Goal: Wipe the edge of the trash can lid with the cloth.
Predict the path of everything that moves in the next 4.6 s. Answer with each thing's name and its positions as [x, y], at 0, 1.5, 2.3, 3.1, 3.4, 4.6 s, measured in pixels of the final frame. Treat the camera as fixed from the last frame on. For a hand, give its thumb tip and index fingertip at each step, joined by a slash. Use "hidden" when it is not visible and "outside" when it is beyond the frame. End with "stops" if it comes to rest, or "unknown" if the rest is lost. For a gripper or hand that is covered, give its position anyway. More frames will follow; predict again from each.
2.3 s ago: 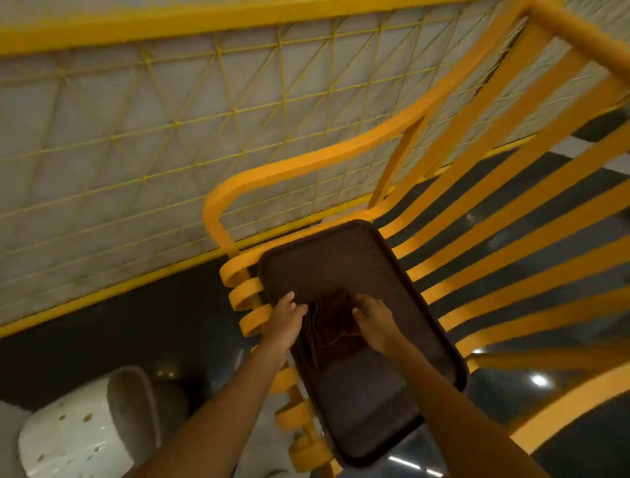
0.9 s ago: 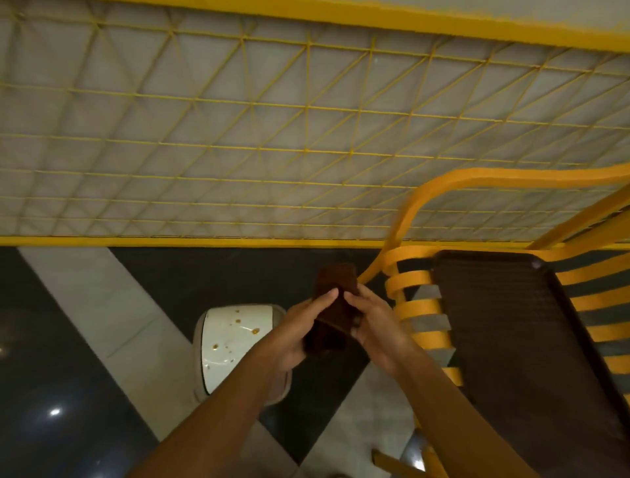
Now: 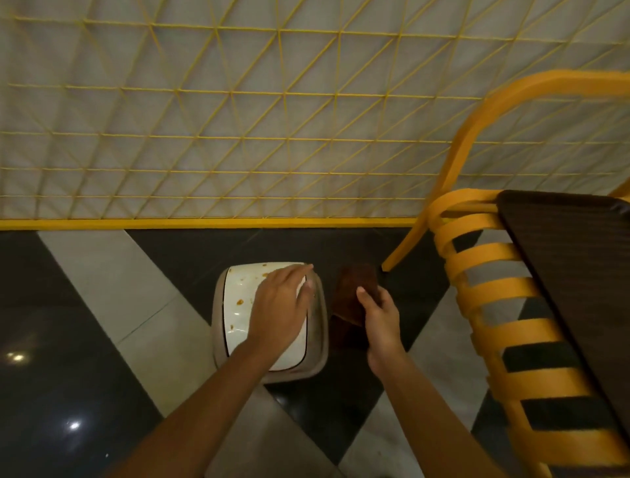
dark brown cloth: [350, 301] [321, 285] [324, 299] [321, 300] [319, 292] [315, 283]
right hand: [358, 286]/[361, 279] [323, 266]/[316, 265] [324, 287]/[318, 282] [325, 304]/[317, 286] [321, 273]/[316, 269] [321, 290]/[318, 276]

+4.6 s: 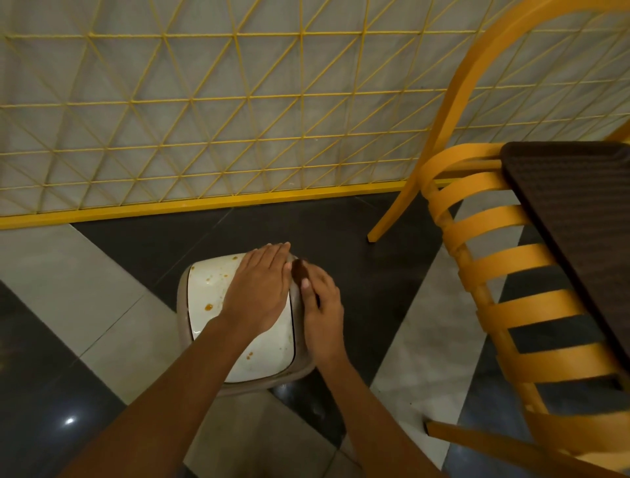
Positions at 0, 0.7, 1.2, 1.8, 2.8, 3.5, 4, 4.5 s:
dark brown cloth: [298, 271] [305, 292] [306, 282] [296, 256] [297, 257] [306, 281] [314, 311] [315, 324]
right hand: [306, 279]/[300, 262] [310, 298]/[305, 282] [310, 270]/[300, 262] [298, 250]/[287, 243] [303, 253]/[291, 244] [310, 268]/[301, 260] [317, 298]/[308, 291] [319, 307]/[311, 300]

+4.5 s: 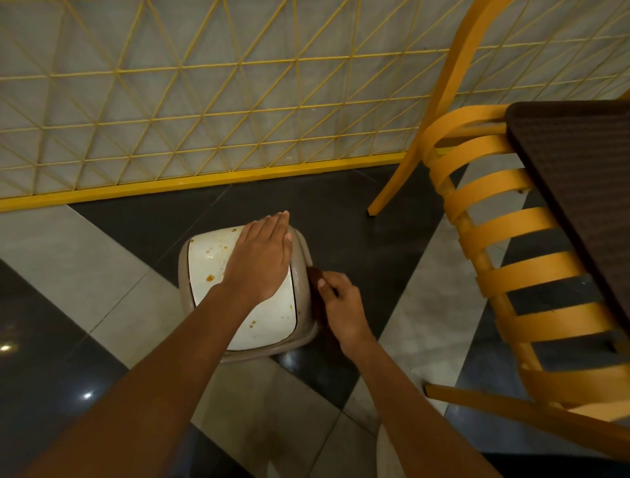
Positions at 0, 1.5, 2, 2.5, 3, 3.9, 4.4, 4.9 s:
dark brown cloth: [316, 294] [316, 298] [308, 259] [307, 254] [315, 286] [297, 230] [308, 262] [305, 264]
right hand: [320, 277]/[312, 271] [323, 290]/[320, 281] [315, 251]/[307, 248] [313, 246]/[306, 243] [318, 275]/[314, 270] [304, 228]/[296, 222] [315, 262]/[307, 251] [313, 270]/[306, 254]

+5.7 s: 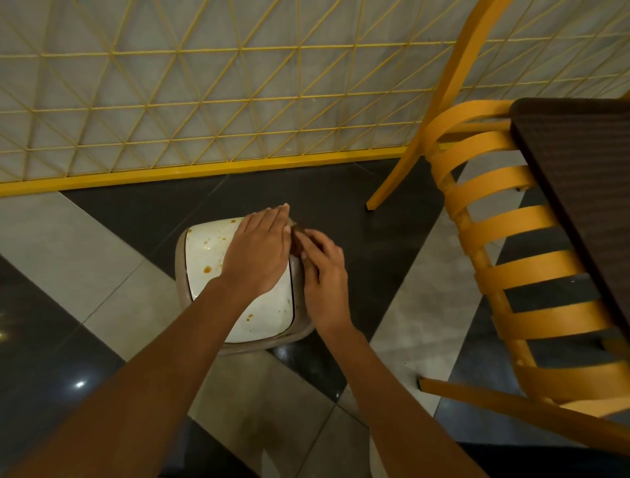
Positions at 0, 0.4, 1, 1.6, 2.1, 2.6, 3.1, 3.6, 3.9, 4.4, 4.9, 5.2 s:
dark brown cloth: [297, 240] [295, 249] [296, 264] [301, 262] [307, 267] [309, 301] [305, 327] [301, 311] [302, 273] [308, 296] [306, 278] [304, 231]
small trash can with white lid: [242, 282] [241, 280] [242, 282] [242, 282] [243, 282] [242, 282] [243, 282] [242, 283] [242, 281] [243, 281] [243, 274] [246, 269]
left hand: [286, 227]/[285, 200] [285, 223]/[284, 198] [286, 225]/[284, 200] [285, 225]/[285, 200] [286, 226]/[285, 200] [286, 226]/[284, 200] [286, 227]/[285, 200] [287, 227]/[286, 202] [286, 225]/[285, 200] [288, 224]/[287, 202] [277, 206]/[255, 197] [244, 195]/[210, 211]
right hand: [303, 253]/[298, 232] [298, 268]/[294, 244] [299, 282]/[298, 256] [310, 274]/[306, 250] [313, 277]/[309, 258] [315, 300]/[312, 282] [306, 328]/[304, 310] [302, 339]/[299, 308] [309, 298]/[306, 269] [311, 310]/[314, 284] [304, 293]/[315, 266] [314, 241]/[306, 220]

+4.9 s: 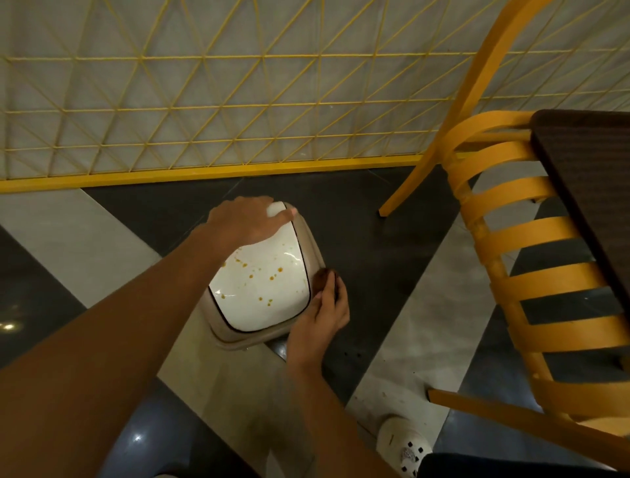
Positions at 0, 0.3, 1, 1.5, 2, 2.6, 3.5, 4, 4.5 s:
dark brown cloth: [321, 281] [320, 234] [275, 228] [268, 222] [306, 225] [326, 253] [334, 279] [335, 298] [308, 228]
small trash can with white lid: [259, 274] [261, 269] [273, 286] stops
left hand: [295, 208]/[273, 199] [263, 196]/[228, 211] [250, 238]/[234, 214] [250, 238]/[236, 218] stops
right hand: [319, 295]/[330, 269] [330, 244]/[321, 224] [288, 230]/[274, 215] [280, 216]/[262, 212] [318, 224]/[305, 220] [336, 259]/[325, 242] [343, 295]/[329, 272] [337, 309]/[330, 287] [324, 227]/[308, 214]

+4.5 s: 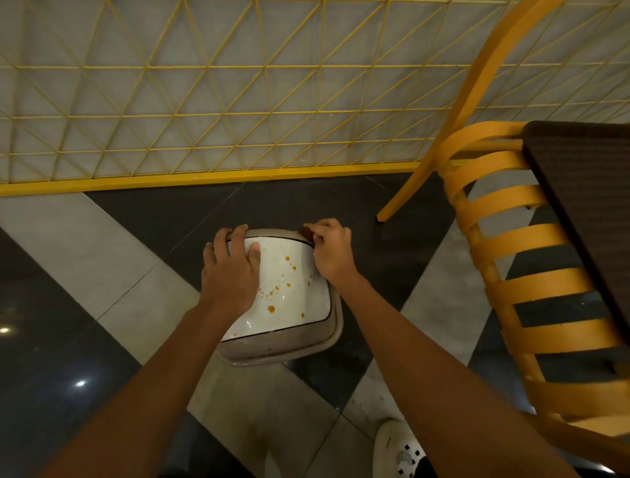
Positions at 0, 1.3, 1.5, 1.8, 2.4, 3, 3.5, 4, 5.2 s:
dark brown cloth: [307, 233] [314, 239] [313, 237] [323, 249] [330, 284] [335, 324] [336, 307] [336, 309] [320, 248]
right hand: [323, 232]/[308, 220] [323, 236]/[313, 230] [323, 234]/[315, 228] [335, 251]/[326, 240] [338, 291]/[330, 274] [344, 328]/[339, 314] [335, 307]/[340, 292] [342, 302]/[344, 293] [328, 248]/[329, 236]

